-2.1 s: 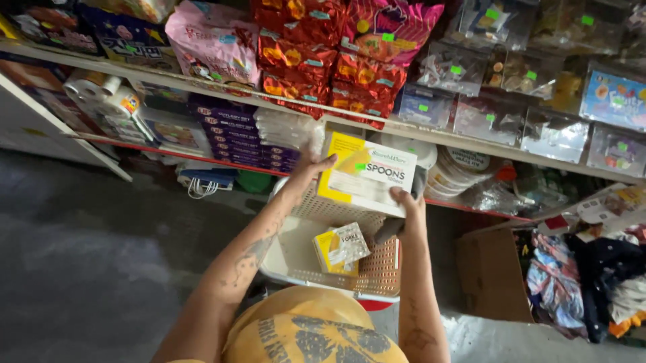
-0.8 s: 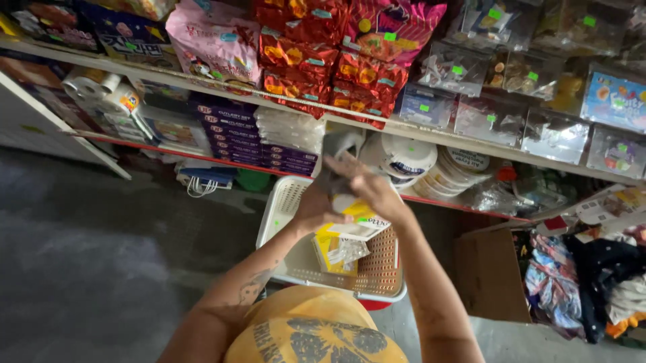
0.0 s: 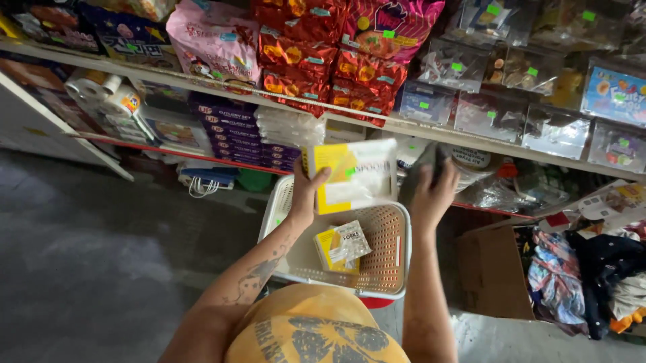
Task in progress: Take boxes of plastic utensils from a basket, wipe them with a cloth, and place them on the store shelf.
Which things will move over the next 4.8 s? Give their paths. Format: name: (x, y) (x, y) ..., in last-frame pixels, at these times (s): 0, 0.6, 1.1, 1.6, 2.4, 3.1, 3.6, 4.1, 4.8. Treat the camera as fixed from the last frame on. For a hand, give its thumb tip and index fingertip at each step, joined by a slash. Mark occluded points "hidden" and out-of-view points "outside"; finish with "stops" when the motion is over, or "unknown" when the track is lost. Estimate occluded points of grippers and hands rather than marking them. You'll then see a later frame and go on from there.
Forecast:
yellow and white spoons box: (351, 175) (359, 171) (356, 170) (359, 190) (352, 196) (355, 173) (362, 160) (373, 179) (363, 201)
gray cloth: (426, 169) (403, 174) (408, 179) (412, 166) (373, 182) (399, 183) (396, 167) (415, 197) (410, 169)
left hand: (336, 168)/(312, 154) (335, 164)/(332, 174) (333, 162)/(324, 170) (341, 183)/(319, 164) (349, 216)/(335, 162) (316, 171)/(318, 169) (335, 162)/(350, 173) (340, 176)/(353, 181) (332, 183)/(340, 184)
right hand: (419, 166)/(434, 157) (375, 190)/(382, 176) (392, 185)/(408, 175) (405, 166)/(411, 161) (373, 175)/(367, 164) (419, 177)/(407, 170) (381, 182)/(400, 170) (439, 189)/(424, 174) (418, 173)/(410, 171)

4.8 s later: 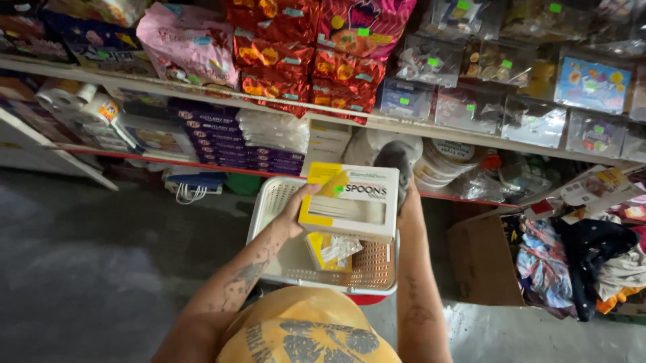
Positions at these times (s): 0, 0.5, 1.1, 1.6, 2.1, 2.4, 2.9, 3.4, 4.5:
yellow and white spoons box: (350, 201) (349, 226) (343, 209) (342, 206) (343, 180) (353, 163) (348, 155) (358, 174) (330, 188)
gray cloth: (396, 166) (341, 175) (399, 173) (374, 209) (407, 168) (325, 187) (371, 174) (354, 220) (350, 236)
left hand: (318, 185)/(326, 185) (352, 226)/(341, 180) (341, 215)/(330, 170) (344, 219)/(334, 168) (330, 170)/(303, 153) (330, 156)/(306, 151) (306, 156)/(328, 159) (315, 164)/(331, 171) (301, 178)/(307, 177)
right hand: (404, 169)/(397, 168) (354, 185)/(343, 174) (390, 183)/(402, 167) (354, 170)/(357, 168) (418, 163)/(417, 152) (326, 201)/(328, 187) (359, 187)/(387, 171) (386, 197)/(392, 191) (374, 202)/(357, 199)

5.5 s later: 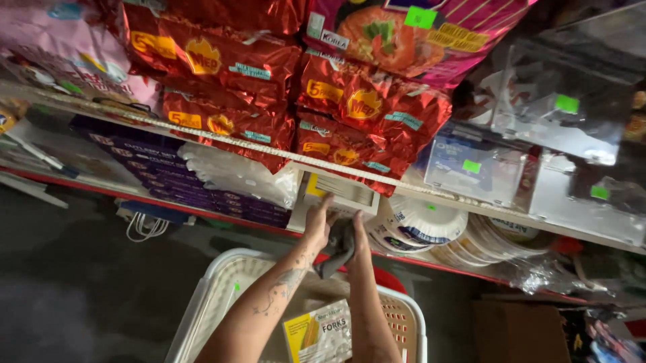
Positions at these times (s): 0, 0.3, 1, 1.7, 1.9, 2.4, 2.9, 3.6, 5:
gray cloth: (338, 247) (349, 223) (358, 210) (359, 231) (362, 238) (366, 325) (361, 314) (328, 267) (379, 277)
yellow and white forks box: (321, 333) (321, 333) (321, 333) (321, 333) (321, 333) (337, 337) (327, 329) (350, 311) (307, 298)
left hand: (333, 191)/(322, 200) (346, 181)/(338, 182) (350, 191)/(343, 178) (347, 186)/(336, 168) (353, 192)/(346, 174) (317, 322)/(318, 324) (321, 323)/(310, 317) (325, 352)/(316, 293) (303, 285)/(262, 247)
right hand: (364, 209)/(341, 214) (370, 191)/(357, 196) (355, 192)/(356, 197) (345, 211)/(359, 206) (356, 213)/(361, 214) (363, 313)/(369, 304) (352, 312)/(362, 316) (351, 300)/(351, 267) (334, 294)/(364, 267)

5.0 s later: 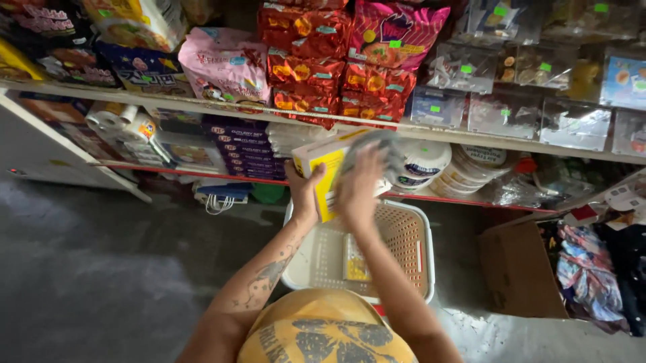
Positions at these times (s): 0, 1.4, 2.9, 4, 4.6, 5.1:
gray cloth: (371, 157) (345, 215) (415, 175) (418, 171) (372, 184) (416, 208)
yellow and white forks box: (333, 173) (350, 156) (346, 196) (345, 207) (345, 165) (342, 171)
left hand: (330, 164)/(303, 157) (304, 161)/(317, 158) (316, 185)/(327, 188) (323, 194)/(332, 198) (311, 168)/(329, 169) (310, 166)/(329, 164)
right hand: (348, 174)/(362, 151) (372, 187)/(379, 186) (432, 159)/(436, 157) (456, 142)/(442, 155) (341, 216)/(347, 189) (452, 190)/(462, 172)

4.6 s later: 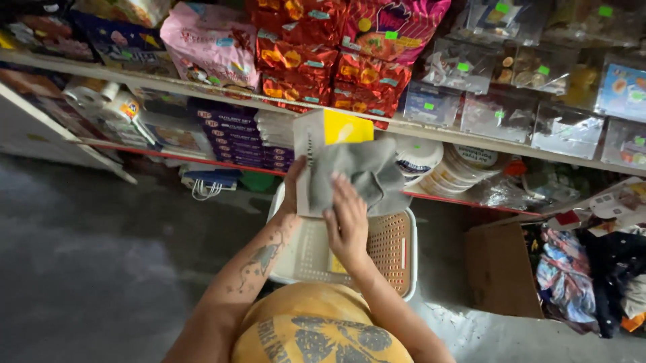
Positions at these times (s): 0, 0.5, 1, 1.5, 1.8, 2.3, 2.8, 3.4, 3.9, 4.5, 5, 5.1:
gray cloth: (359, 177) (402, 204) (378, 210) (377, 174) (377, 194) (391, 225) (409, 174) (328, 151) (357, 162) (367, 142) (378, 175) (400, 209)
yellow and white forks box: (333, 156) (326, 165) (331, 167) (329, 212) (329, 223) (348, 205) (351, 187) (340, 178) (348, 182) (328, 166) (336, 174) (340, 178)
left hand: (299, 158)/(317, 159) (297, 155)/(317, 154) (300, 155)/(323, 157) (330, 205)/(342, 172) (334, 230)/(349, 181) (350, 231)/(361, 178) (341, 196)/(324, 158) (345, 216)/(329, 165) (342, 184)/(320, 158) (326, 165)/(301, 157) (307, 172)/(320, 180) (307, 181)/(315, 191)
right hand: (326, 208)/(333, 181) (438, 188)/(450, 170) (384, 215)/(377, 211) (391, 156)/(380, 158) (374, 165)/(373, 165) (383, 197)/(392, 177) (425, 167)/(415, 162) (356, 162)/(350, 145) (351, 169)/(351, 141) (358, 171)/(359, 147) (378, 208)/(380, 199) (405, 213)/(403, 210)

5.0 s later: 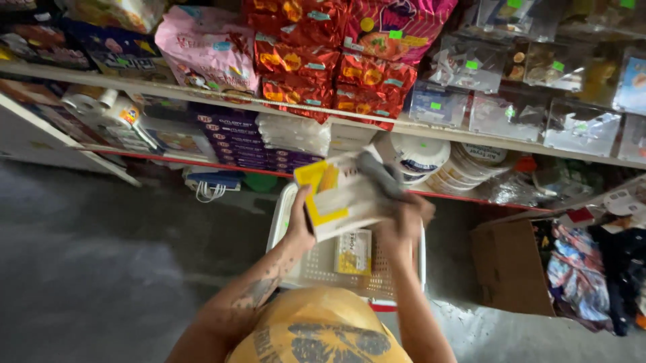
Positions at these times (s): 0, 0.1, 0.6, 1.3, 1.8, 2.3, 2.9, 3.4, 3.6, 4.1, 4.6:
gray cloth: (384, 179) (406, 215) (408, 268) (403, 193) (391, 190) (369, 194) (370, 190) (371, 190) (386, 193) (371, 251) (364, 254)
yellow and white forks box: (341, 194) (345, 196) (394, 179) (397, 131) (384, 134) (369, 146) (368, 142) stops
yellow and white forks box: (354, 252) (354, 252) (354, 252) (354, 252) (354, 252) (354, 252) (354, 252) (354, 252) (354, 252) (354, 252) (357, 238)
left hand: (310, 178)/(323, 185) (311, 188)/(319, 196) (349, 193)/(345, 205) (363, 155)/(348, 162) (352, 159)/(341, 168) (345, 156)/(335, 167) (350, 170)/(344, 167) (352, 165)/(344, 167) (369, 174)/(375, 174) (353, 247)/(342, 245) (357, 238)/(344, 240)
right hand: (383, 213)/(386, 205) (412, 219)/(410, 216) (405, 219)/(406, 225) (403, 154)/(401, 165) (387, 161)/(383, 160) (371, 195)/(372, 173) (372, 176)/(369, 178) (372, 182)/(377, 184) (390, 189)/(388, 192) (370, 241)/(388, 246) (366, 238)/(377, 244)

